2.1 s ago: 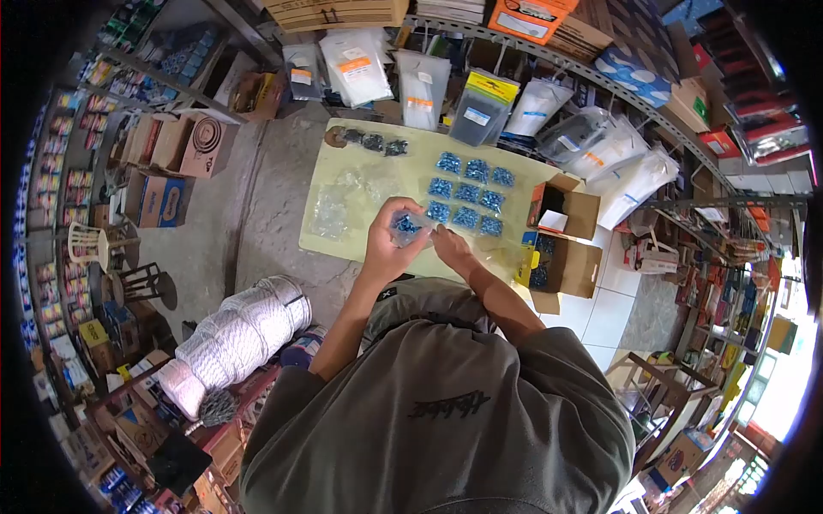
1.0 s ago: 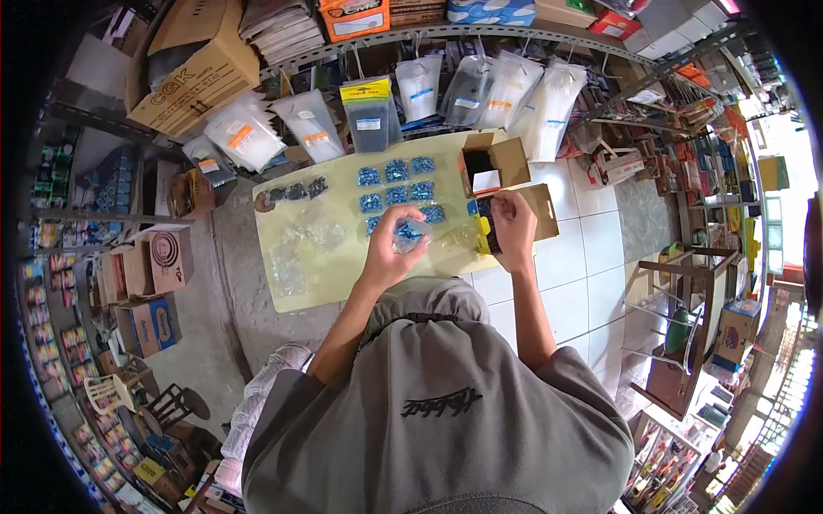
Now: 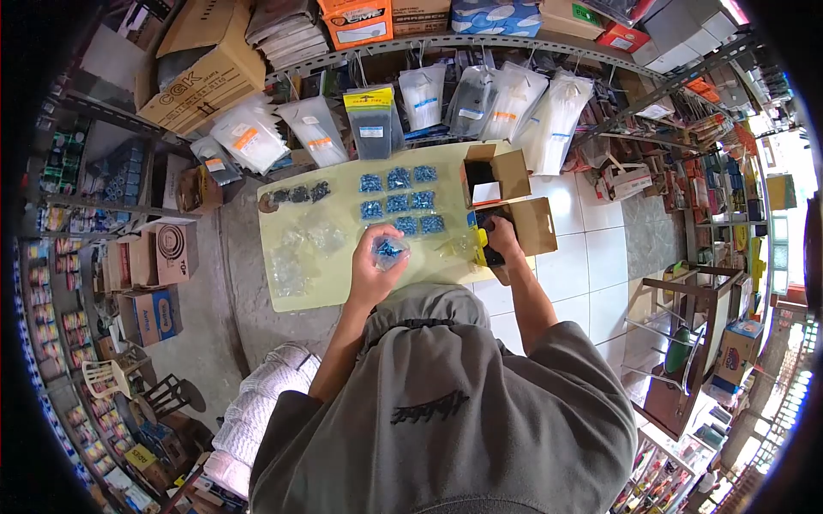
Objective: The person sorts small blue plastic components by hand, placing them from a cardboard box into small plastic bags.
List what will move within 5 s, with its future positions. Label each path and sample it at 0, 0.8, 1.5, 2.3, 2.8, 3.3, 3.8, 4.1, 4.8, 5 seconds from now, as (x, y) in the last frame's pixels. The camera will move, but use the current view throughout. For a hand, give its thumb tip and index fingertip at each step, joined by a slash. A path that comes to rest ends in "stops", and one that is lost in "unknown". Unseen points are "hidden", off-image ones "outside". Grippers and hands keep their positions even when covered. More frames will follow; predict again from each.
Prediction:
small clear plastic bag of blue components: (387, 251) (412, 248) (403, 251) (397, 251) stops
handful of small blue components: hidden (489, 217) (410, 248) (406, 251) (399, 246) hidden hidden hidden hidden hidden
left hand: (407, 255)/(396, 236) (428, 256)/(422, 233) (420, 260)/(410, 230) (415, 257)/(404, 230) (413, 255)/(400, 228) stops
right hand: (481, 232)/(484, 223) (497, 216)/(499, 208) (419, 252)/(412, 239) (414, 251)/(404, 244) (408, 246)/(400, 234) (404, 247)/(395, 238) (401, 249)/(392, 239) unknown

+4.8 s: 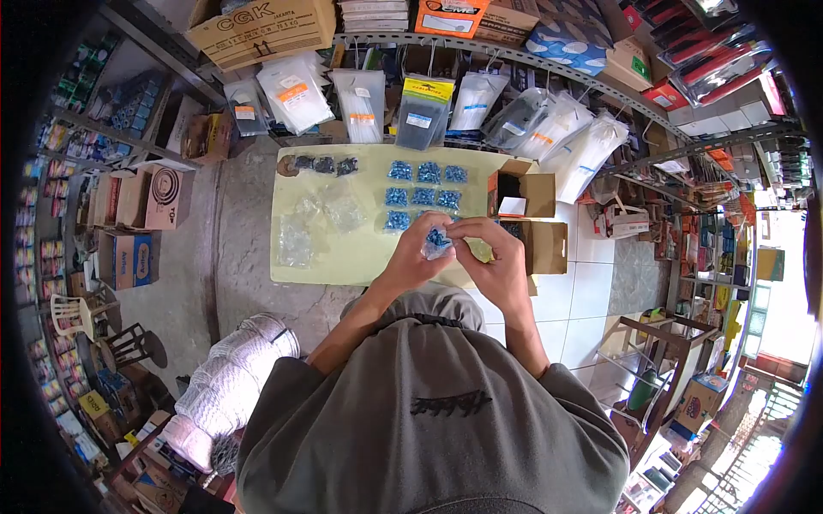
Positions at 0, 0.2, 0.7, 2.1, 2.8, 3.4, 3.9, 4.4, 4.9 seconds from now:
small clear plastic bag of blue components: (437, 242) (437, 242) (438, 244) (439, 247) (453, 251) stops
handful of small blue components: hidden hidden hidden hidden (539, 242) (530, 260) (531, 257) (525, 254) (515, 241)
left hand: (453, 251)/(449, 222) (453, 251)/(449, 222) (455, 253)/(450, 226) (455, 255)/(450, 234) (466, 262)/(466, 241) stops
right hand: (460, 245)/(456, 233) (460, 246)/(456, 233) (473, 237)/(473, 221) (506, 237)/(505, 233) (545, 238)/(544, 238) (541, 242)/(538, 250) (543, 245)/(541, 250) (532, 242)/(527, 229) (514, 227)/(504, 215)

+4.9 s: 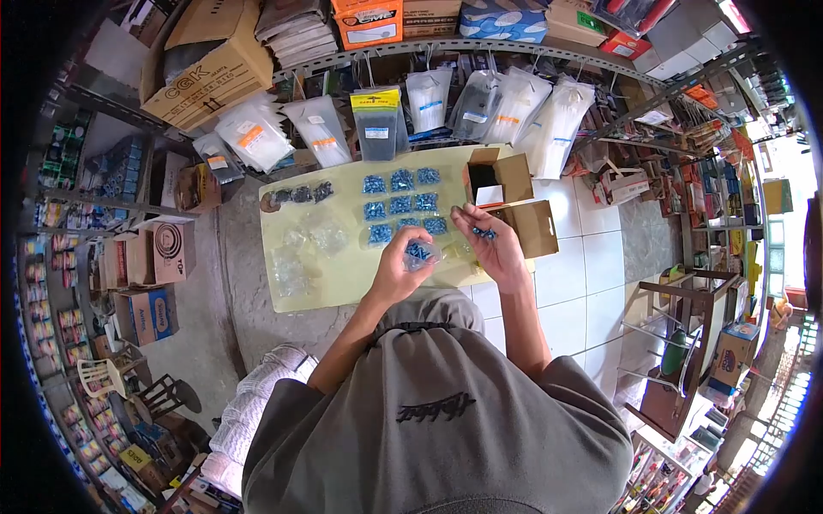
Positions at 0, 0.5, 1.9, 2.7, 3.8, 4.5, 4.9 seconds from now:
handful of small blue components: (484, 233) (442, 230) (440, 248) (459, 247) hidden hidden hidden
right hand: (479, 218)/(467, 208) (437, 231)/(417, 213) (434, 243)/(408, 224) (451, 254)/(430, 244) (430, 275)/(435, 283) (440, 258)/(429, 267) (423, 267)/(423, 271)

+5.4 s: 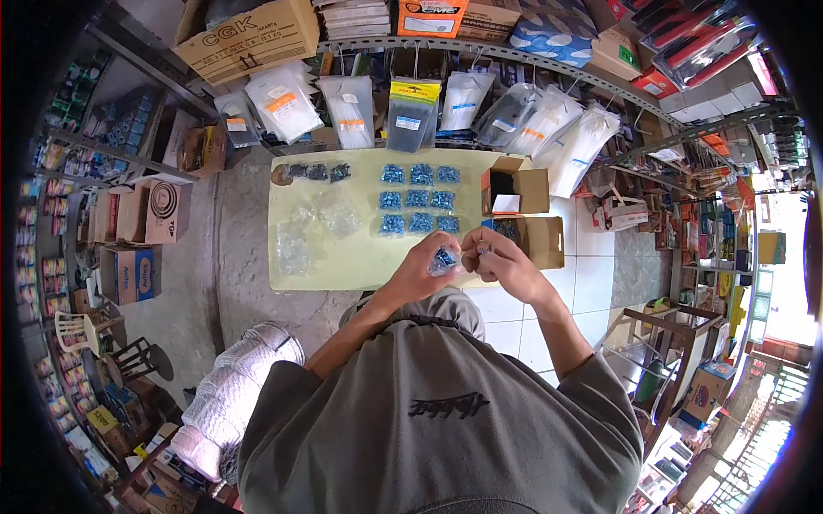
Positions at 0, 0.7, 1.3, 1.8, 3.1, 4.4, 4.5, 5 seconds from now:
right hand: (472, 259)/(462, 250) (457, 260)/(460, 257) (462, 257)/(457, 253) (468, 264)/(463, 250) (473, 263)/(461, 252) (463, 267)/(459, 257) (465, 266)/(461, 255) (459, 271)/(460, 248)

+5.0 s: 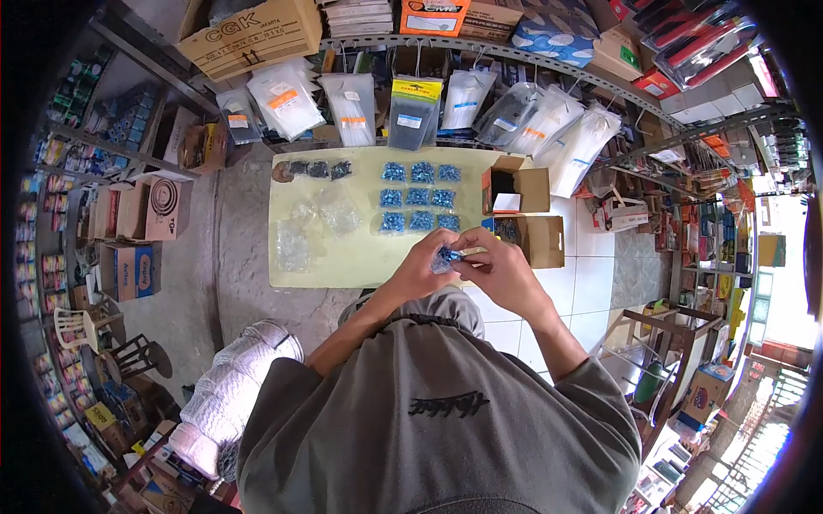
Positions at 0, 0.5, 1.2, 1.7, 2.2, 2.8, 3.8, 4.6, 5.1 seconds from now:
small clear plastic bag of blue components: (445, 258) (447, 258) (434, 244) (395, 246) (405, 247) (428, 250) (430, 249) (431, 247) (440, 250)
handful of small blue components: hidden hidden hidden hidden hidden hidden hidden (524, 246) (507, 236)
left hand: (456, 273)/(457, 244) (459, 270)/(458, 247) (447, 253)/(445, 232) (413, 251)/(405, 233) (420, 255)/(413, 235) (443, 257)/(439, 237) (446, 257)/(441, 237) (445, 256)/(443, 238) (454, 259)/(451, 239)
right hand: (460, 268)/(460, 244) (479, 249)/(481, 232) (492, 237)/(492, 230) (444, 245)/(439, 239) (439, 236)/(440, 229) (519, 211)/(516, 200) (499, 243)/(501, 236) (528, 236)/(523, 240) (509, 227)/(496, 222)

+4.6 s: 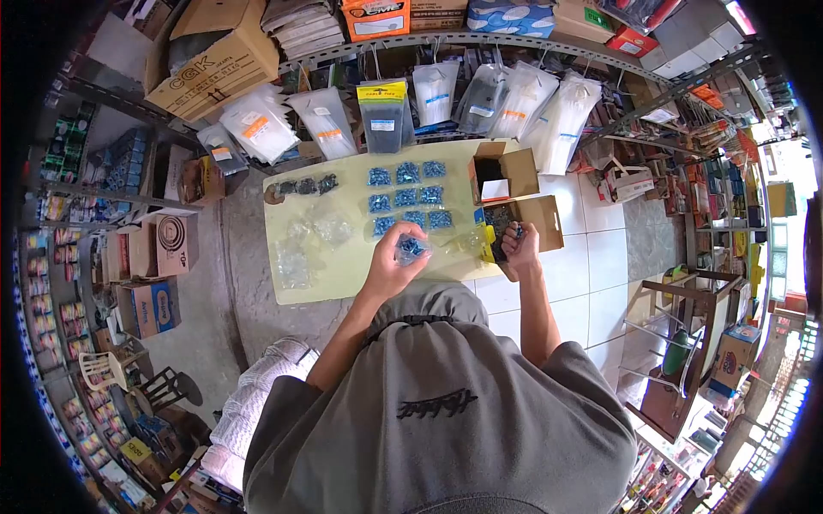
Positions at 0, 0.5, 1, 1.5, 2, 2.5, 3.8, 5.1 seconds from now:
handful of small blue components: (518, 231) (487, 226) (449, 243) (445, 248) (445, 251) (450, 242) (452, 247) hidden
right hand: (521, 221)/(516, 225) (488, 216)/(474, 213) (433, 248)/(423, 240) (426, 252)/(417, 241) (424, 255)/(430, 236) (430, 245)/(427, 234) (431, 245)/(433, 236) (441, 247)/(434, 238)

